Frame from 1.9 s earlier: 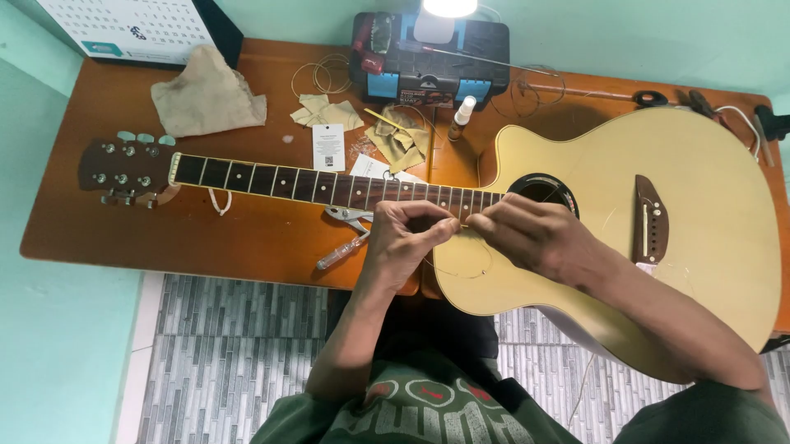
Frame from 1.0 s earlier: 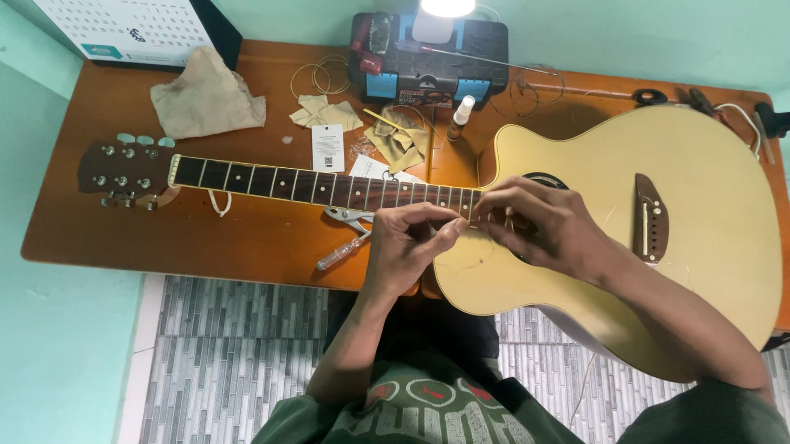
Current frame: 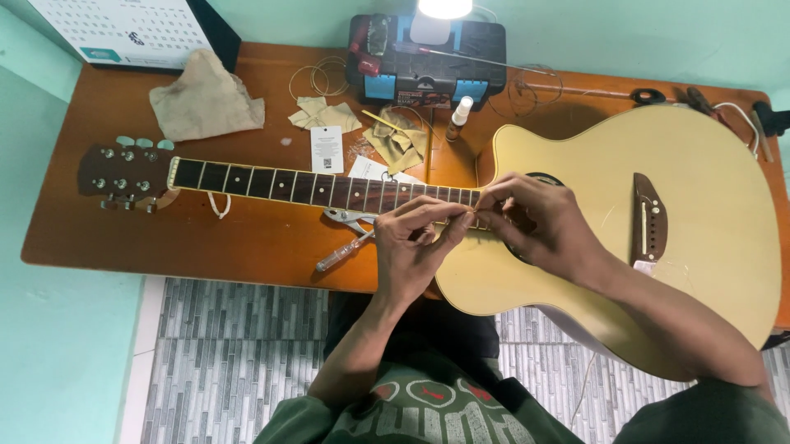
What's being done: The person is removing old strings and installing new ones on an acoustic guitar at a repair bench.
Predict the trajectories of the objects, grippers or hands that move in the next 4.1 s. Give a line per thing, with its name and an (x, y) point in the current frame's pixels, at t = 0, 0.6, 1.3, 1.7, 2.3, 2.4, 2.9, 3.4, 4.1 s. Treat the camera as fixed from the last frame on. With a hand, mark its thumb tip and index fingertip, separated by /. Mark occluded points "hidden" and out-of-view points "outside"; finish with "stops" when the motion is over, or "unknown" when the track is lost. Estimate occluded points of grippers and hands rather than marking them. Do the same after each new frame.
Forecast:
right hand: (479, 216)/(480, 211) (479, 220)/(472, 216) (476, 218)/(475, 210) (483, 202)/(478, 199) (472, 214)/(472, 206) (474, 216)/(476, 208) (486, 204)/(487, 192) (481, 210)/(472, 200) (475, 221)/(473, 211)

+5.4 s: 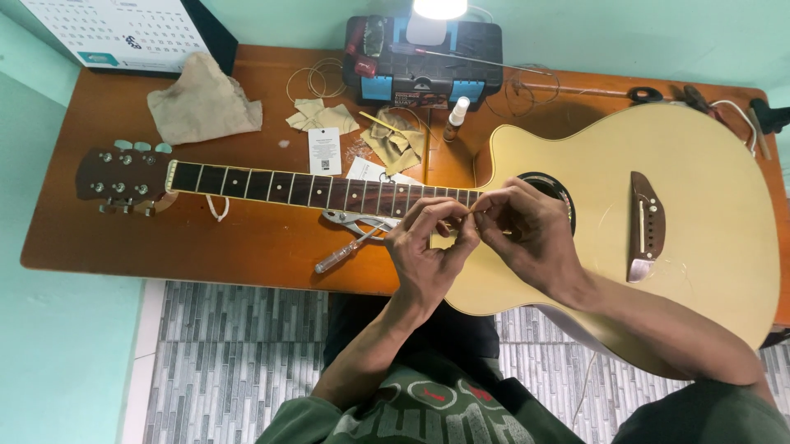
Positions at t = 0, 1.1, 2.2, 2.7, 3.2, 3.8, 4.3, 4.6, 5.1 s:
thin coiled guitar string: (469, 224) (458, 264) (466, 231) (470, 242) (467, 243) (447, 251) (458, 256) (470, 234) (461, 232)
left hand: (469, 216)/(471, 213) (456, 226)/(468, 222) (457, 221)/(469, 215) (465, 228)/(467, 219) (462, 216)/(469, 214) (441, 215)/(453, 208) (469, 241)/(484, 241) (453, 232)/(455, 234) (451, 227)/(455, 223)
right hand: (474, 217)/(474, 211) (482, 224)/(477, 229) (478, 209)/(470, 202) (479, 209)/(470, 209) (483, 219)/(470, 200) (502, 221)/(509, 226) (501, 215)/(493, 218) (509, 204)/(516, 213) (485, 236)/(471, 224)

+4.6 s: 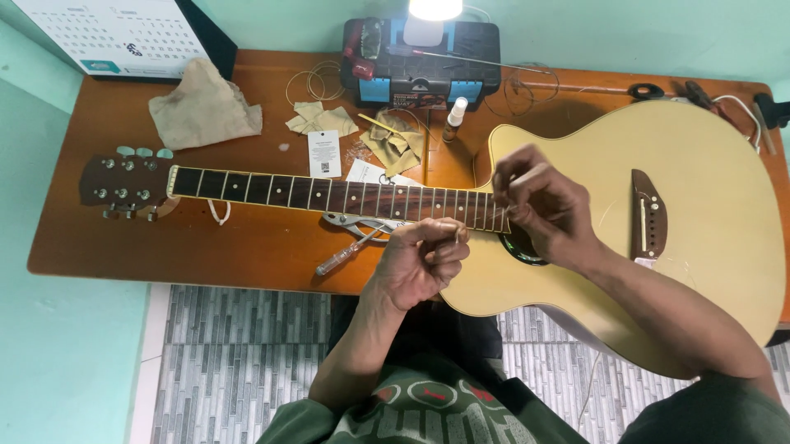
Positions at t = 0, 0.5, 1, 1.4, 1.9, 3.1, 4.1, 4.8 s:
thin coiled guitar string: (467, 232) (456, 230) (455, 244) (465, 240) (461, 242) (461, 245) (460, 240) (463, 233)
left hand: (450, 230)/(452, 233) (446, 225)/(451, 222) (450, 232)/(456, 227) (457, 234)/(468, 228) (448, 231)/(458, 227) (462, 228)/(467, 223) (449, 217)/(458, 211) (455, 216)/(458, 216)
right hand: (504, 201)/(511, 210) (481, 234)/(466, 222) (476, 218)/(468, 228) (489, 209)/(482, 223) (481, 213)/(474, 222) (482, 210)/(474, 225) (502, 200)/(506, 158) (508, 171)/(500, 170)

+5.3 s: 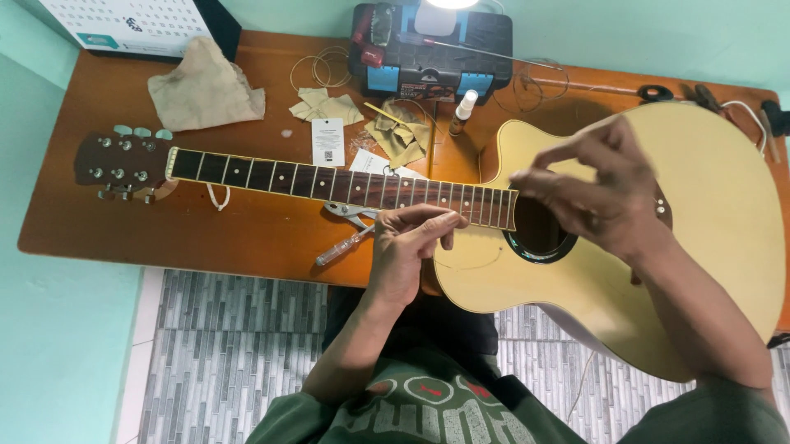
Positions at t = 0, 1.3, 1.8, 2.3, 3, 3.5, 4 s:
thin coiled guitar string: (469, 241) (472, 241) (457, 218) (460, 219) (465, 226) (463, 242) (473, 222)
left hand: (454, 217)/(461, 219) (459, 213)/(470, 221) (448, 200)/(456, 205) (456, 203)/(459, 203) (451, 201)/(464, 206) (452, 204)/(460, 204) (462, 209)/(469, 204)
right hand: (528, 181)/(513, 182) (515, 162)/(508, 163) (480, 199)/(472, 202) (474, 221)/(469, 221) (484, 203)/(475, 198) (480, 223)/(475, 206) (487, 216)/(481, 211)

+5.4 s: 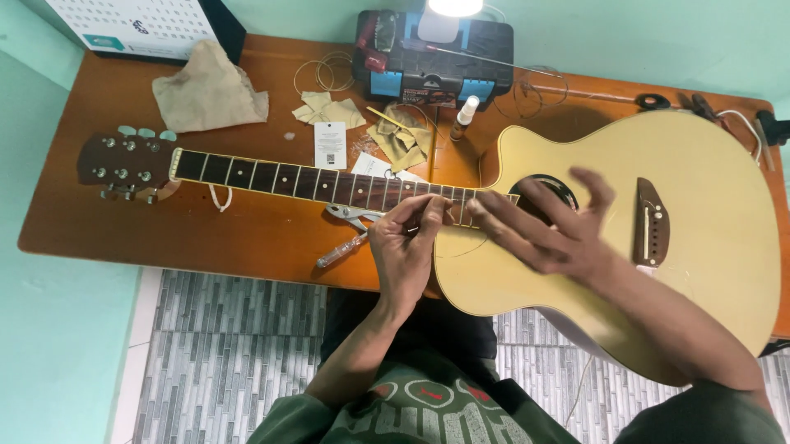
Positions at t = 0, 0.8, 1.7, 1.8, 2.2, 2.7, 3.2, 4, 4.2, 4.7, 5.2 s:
thin coiled guitar string: (454, 228) (472, 229) (469, 242) (469, 239) (473, 226) (473, 233) (472, 237) (465, 221) (468, 223) (462, 254) (468, 243)
left hand: (443, 203)/(450, 201) (468, 221)/(471, 226) (465, 224)/(469, 214) (464, 224)/(465, 217) (456, 225)/(455, 219) (466, 236)/(465, 232) (458, 235)/(461, 232) (439, 222)/(434, 214) (449, 219)/(446, 215) (472, 234)/(470, 230) (466, 233)/(465, 230)
right hand: (566, 174)/(495, 189) (494, 221)/(494, 218) (602, 118)/(570, 128) (600, 123)/(569, 131) (496, 229)/(498, 239) (504, 217)/(502, 227) (507, 217)/(497, 227) (511, 217)/(492, 202) (499, 202)/(499, 159) (501, 224)/(483, 230) (490, 230)/(486, 230)

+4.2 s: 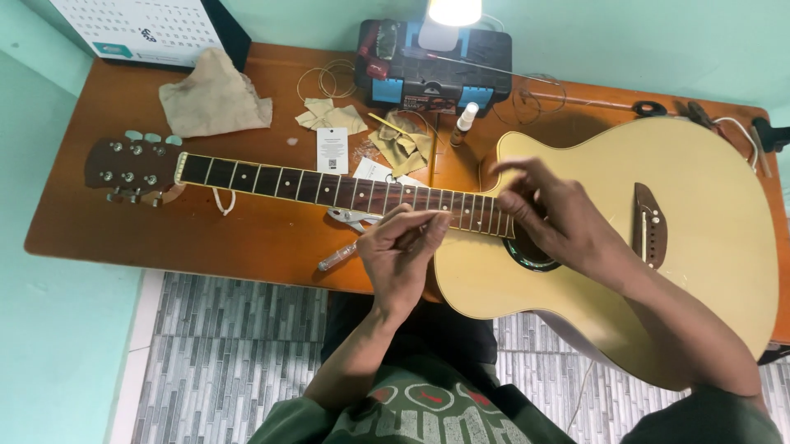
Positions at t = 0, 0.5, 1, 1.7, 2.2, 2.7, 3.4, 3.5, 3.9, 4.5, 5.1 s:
thin coiled guitar string: (467, 226) (461, 256) (467, 245) (465, 245) (459, 243) (475, 231) (464, 251) (464, 254) (472, 247) (470, 235) (459, 276)
left hand: (448, 221)/(446, 218) (471, 236)/(469, 232) (465, 235)/(464, 233) (468, 218)/(464, 219) (460, 218)/(457, 220) (466, 228)/(484, 213) (483, 241)/(479, 239) (481, 241)/(477, 237) (475, 239)/(477, 242) (475, 226)/(475, 227) (479, 264)/(478, 266)
right hand: (497, 204)/(498, 163) (499, 226)/(482, 232) (488, 232)/(484, 233) (495, 204)/(485, 196) (571, 162)/(556, 144) (530, 188)/(520, 153) (510, 257)/(496, 218) (503, 266)/(489, 246) (490, 227)/(484, 230) (477, 211)/(480, 194) (483, 250)/(468, 251)

